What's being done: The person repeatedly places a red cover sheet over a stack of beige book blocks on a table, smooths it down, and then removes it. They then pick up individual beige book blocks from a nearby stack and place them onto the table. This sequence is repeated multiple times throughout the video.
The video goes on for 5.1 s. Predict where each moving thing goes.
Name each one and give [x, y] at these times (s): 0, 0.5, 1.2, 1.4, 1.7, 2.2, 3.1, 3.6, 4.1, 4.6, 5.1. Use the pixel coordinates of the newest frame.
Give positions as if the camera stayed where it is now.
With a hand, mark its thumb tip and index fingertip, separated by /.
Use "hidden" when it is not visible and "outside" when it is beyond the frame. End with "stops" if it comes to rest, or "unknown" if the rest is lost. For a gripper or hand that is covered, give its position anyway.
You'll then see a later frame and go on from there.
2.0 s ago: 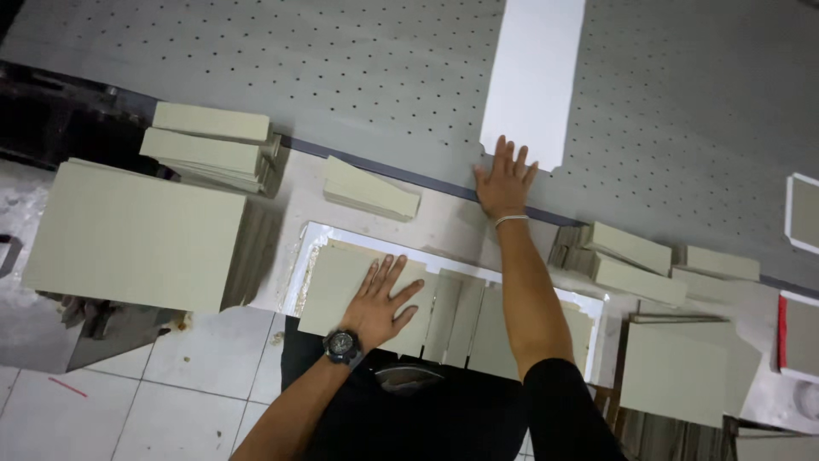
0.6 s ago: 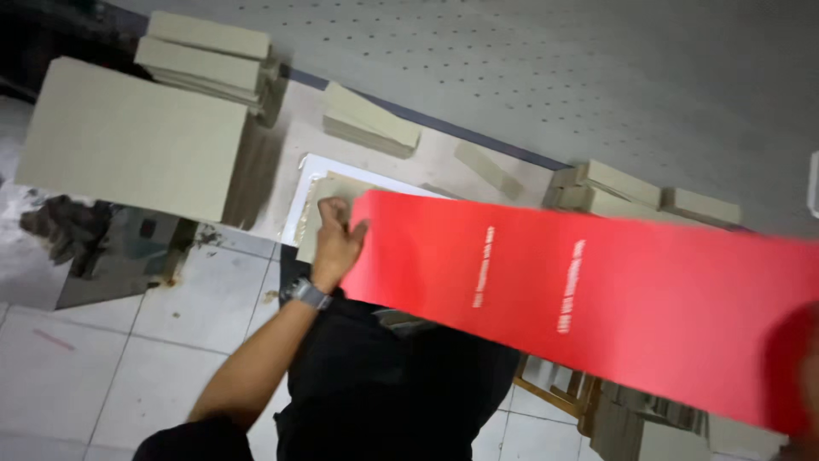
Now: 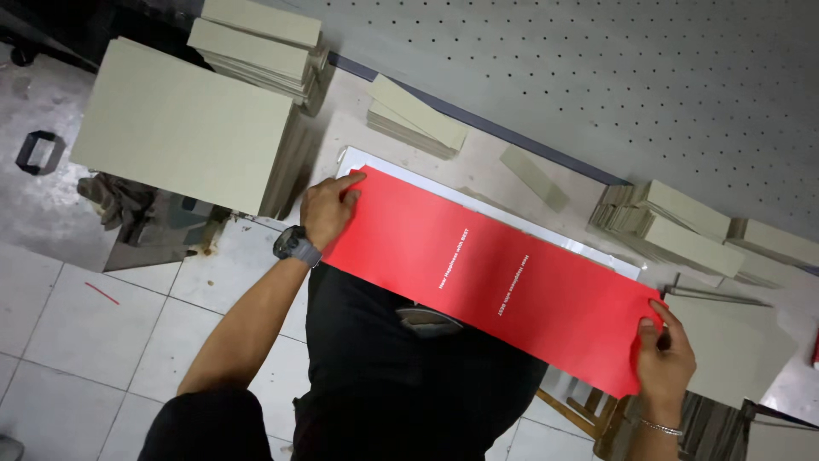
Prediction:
red cover sheet with white back: [486, 274] [487, 265] [487, 265] [487, 265] [487, 265] [489, 263] [486, 269] [486, 263] [486, 261] [502, 267] [686, 196]
left hand: [355, 192]/[363, 173] [355, 192]/[363, 174] [352, 190]/[357, 172] [351, 190]/[356, 171] [352, 190]/[359, 171] [375, 197]/[366, 176] [375, 199]/[362, 173] [376, 202]/[363, 176] [379, 265]/[377, 218] [351, 250]/[361, 228] [469, 39]/outside
right hand: [648, 321]/[654, 304] [636, 310]/[641, 294] [615, 296]/[622, 280] [614, 295]/[622, 280] [614, 295]/[622, 280] [568, 258]/[602, 248] [562, 274]/[602, 262] [441, 236]/[478, 210] [532, 323]/[572, 294] [628, 354]/[637, 338] outside

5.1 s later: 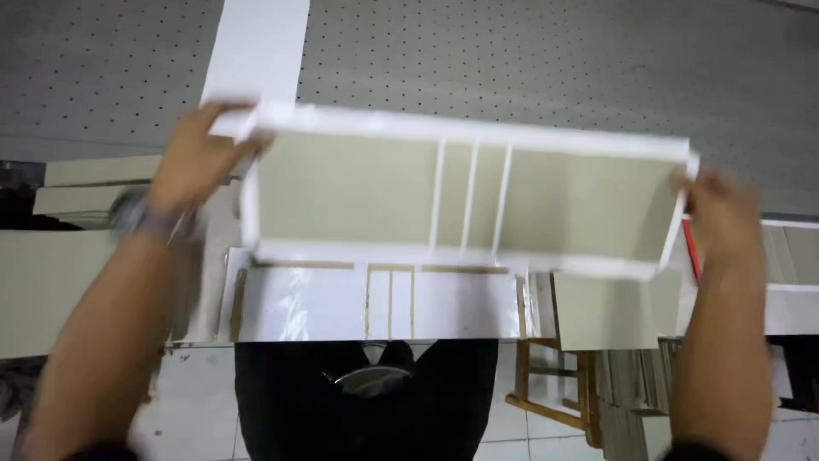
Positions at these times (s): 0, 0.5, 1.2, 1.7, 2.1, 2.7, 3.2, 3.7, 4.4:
red cover sheet with white back: [467, 196] [678, 137] stops
narrow beige board strip: [412, 207] [412, 207] [408, 202] [404, 310] [400, 318] [402, 296] [401, 299] [406, 293] [406, 293]
narrow beige board strip: [280, 191] [280, 191] [289, 189] [376, 298] [374, 313] [379, 296] stops
large beige board panel: [609, 311] [609, 311] [609, 311] [609, 311] [609, 311] [609, 311] [609, 311] [609, 311] [671, 347]
left hand: [269, 133]/[242, 102] [310, 183]/[303, 148] [283, 212]/[274, 184] [367, 298]/[366, 302] [381, 318]/[367, 292] [390, 319]/[382, 267] [390, 318]/[377, 267] [462, 311]/[460, 267] [586, 299]/[596, 269]
right hand: [681, 182]/[679, 188] [470, 181]/[476, 164] [416, 226]/[427, 208] [399, 326]/[412, 310] [394, 326]/[405, 303] [394, 302]/[402, 276] [394, 303]/[402, 276] [520, 331]/[542, 310] [670, 388]/[685, 368]

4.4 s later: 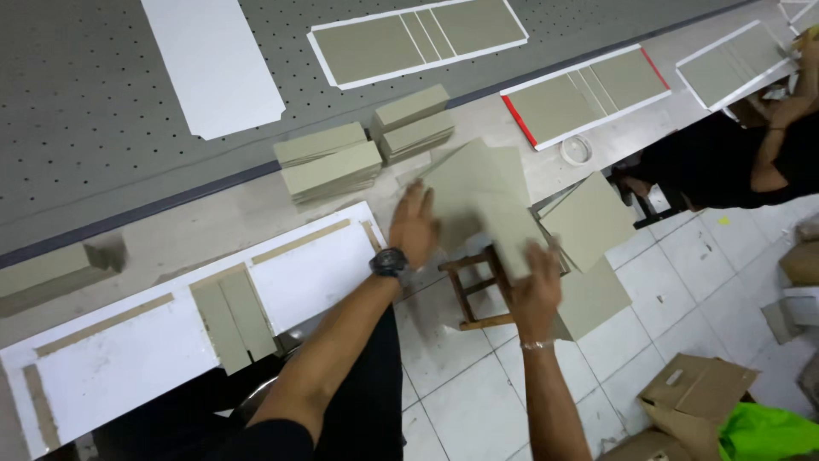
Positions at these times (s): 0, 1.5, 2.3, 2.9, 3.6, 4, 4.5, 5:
large beige board panel: [509, 230] [322, 283] [304, 283] [302, 278] [311, 282] [301, 284] [279, 304] [279, 304]
large beige board panel: [454, 190] [115, 380] [124, 377] [133, 365] [131, 367] [132, 369] [109, 379] [100, 385]
left hand: [434, 222]/[429, 190] [86, 437]/[121, 398] [115, 425]/[137, 393] [127, 418]/[140, 381] [191, 331]/[174, 302] [191, 329]/[172, 300] [179, 327]/[154, 301] [164, 336]/[136, 310]
right hand: [525, 267]/[525, 243] [330, 317]/[298, 311] [260, 346]/[228, 320] [186, 351]/[183, 311] [275, 288]/[274, 257] [264, 292]/[268, 248] [37, 283]/outside outside

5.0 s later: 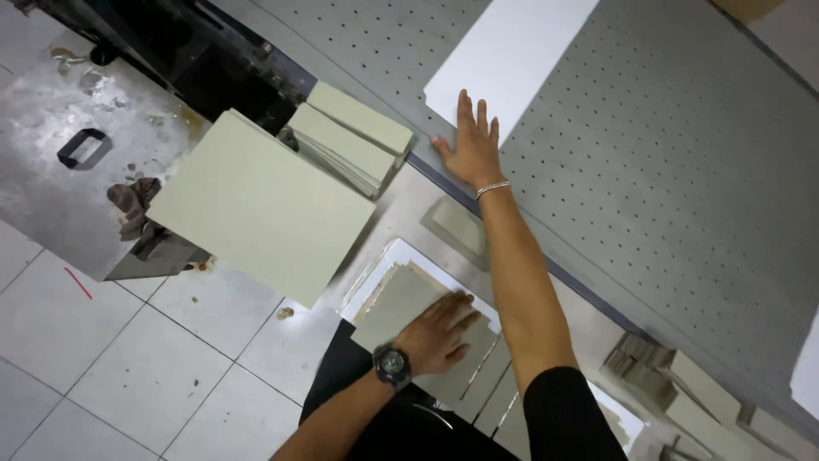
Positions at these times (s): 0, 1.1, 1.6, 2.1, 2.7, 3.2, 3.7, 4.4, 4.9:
red cover sheet with white back: [514, 61] [786, 236] [798, 397] outside [518, 421] [513, 408] [505, 390] [506, 389] [516, 401]
left hand: [468, 346]/[478, 313] [473, 337]/[482, 312] [536, 312]/[507, 280] [402, 300]/[381, 279] [386, 271]/[374, 252] [388, 268]/[365, 233] [387, 269]/[366, 248] [384, 268]/[364, 247] [388, 273]/[369, 236]
right hand: [432, 138]/[463, 93] outside unknown

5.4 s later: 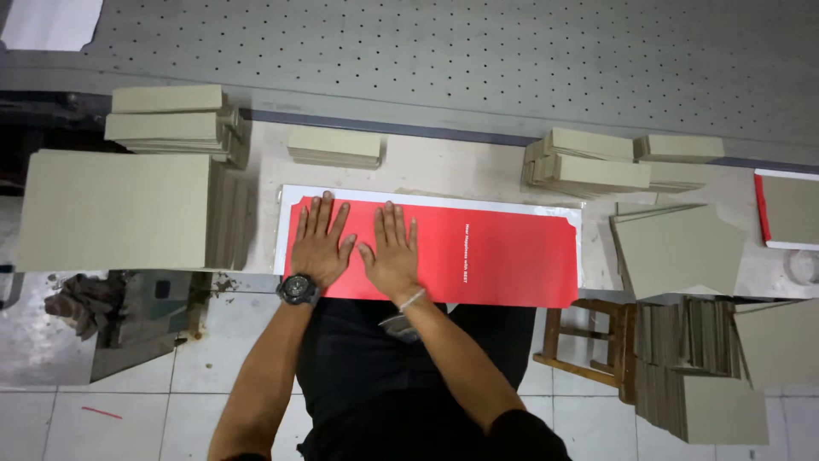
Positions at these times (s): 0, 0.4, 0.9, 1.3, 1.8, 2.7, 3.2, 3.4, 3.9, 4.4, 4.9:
red cover sheet with white back: [433, 254] [434, 253] [433, 254] [430, 249] [431, 246] [675, 79] stops
narrow beige board strip: hidden hidden hidden hidden [335, 141] [335, 141] [348, 144] [348, 142] [340, 134] [427, 252] [416, 259]
narrow beige board strip: hidden hidden hidden hidden hidden hidden hidden hidden hidden [433, 247] [458, 254]
left hand: [353, 235]/[347, 204] [360, 239]/[349, 204] [359, 241]/[350, 206] [354, 248]/[345, 212] [307, 285]/[323, 256] [335, 55]/[317, 26] [340, 158]/[338, 134] [337, 155]/[333, 128] [331, 155]/[326, 122] [424, 261]/[426, 249] [426, 264]/[408, 259]
right hand: [358, 245]/[378, 211] [532, 248]/[565, 226] [400, 243]/[425, 212] [429, 261]/[457, 225] [561, 298]/[555, 275] [680, 56]/[706, 38] [507, 153]/[514, 133] [493, 181]/[498, 159] [481, 224]/[485, 206] [430, 288]/[425, 290] [466, 292]/[475, 286]

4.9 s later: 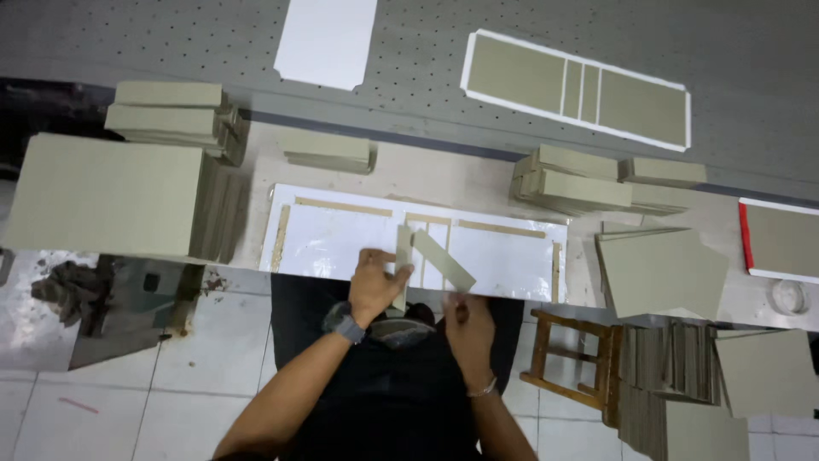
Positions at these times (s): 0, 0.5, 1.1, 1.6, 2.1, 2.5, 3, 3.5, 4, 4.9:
large beige board panel: [662, 274] [662, 274] [662, 274] [662, 274] [692, 273] [688, 275] [814, 401] [694, 415] [520, 292] [498, 270]
large beige board panel: hidden hidden hidden hidden hidden hidden [657, 265] [707, 284] [369, 184] [337, 254]
left hand: [411, 268]/[394, 263] [428, 269]/[401, 251] [423, 279]/[420, 233] [424, 271]/[422, 227] [564, 299]/[587, 265] [584, 268]/[607, 246] [630, 307]/[647, 284] [695, 294]/[720, 284] [343, 255]/[346, 249] [372, 292]/[365, 293]
right hand: [449, 298]/[458, 293] [444, 297]/[465, 298] [429, 270]/[435, 241] [430, 252]/[438, 226] [637, 320]/[675, 293] [650, 318]/[655, 294] [762, 426]/[739, 429] [651, 436]/[653, 451] [507, 333]/[520, 327] [504, 297]/[503, 301]

